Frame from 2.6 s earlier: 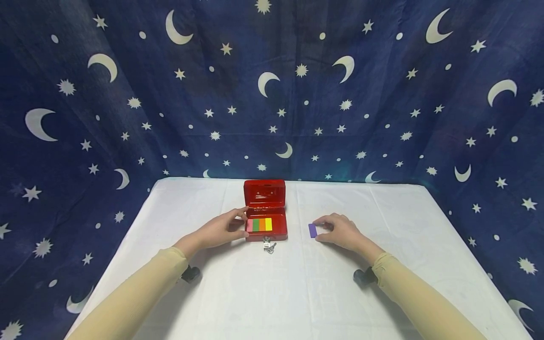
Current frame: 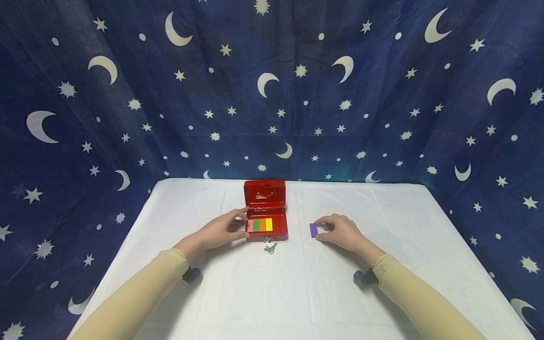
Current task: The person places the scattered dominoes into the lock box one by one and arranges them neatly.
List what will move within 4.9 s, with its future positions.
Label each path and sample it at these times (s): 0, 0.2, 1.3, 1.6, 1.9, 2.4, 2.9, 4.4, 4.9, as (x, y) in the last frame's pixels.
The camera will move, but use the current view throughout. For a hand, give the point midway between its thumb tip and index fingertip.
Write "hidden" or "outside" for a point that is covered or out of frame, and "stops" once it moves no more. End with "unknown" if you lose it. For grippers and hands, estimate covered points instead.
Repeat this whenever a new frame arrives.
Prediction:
purple domino: (314, 230) (314, 229) (314, 226) (312, 224) (309, 223) (301, 219) (294, 217) (278, 217) (276, 219)
right hand: (319, 232) (319, 231) (318, 227) (316, 226) (313, 225) (305, 220) (298, 218) (281, 220) (279, 221)

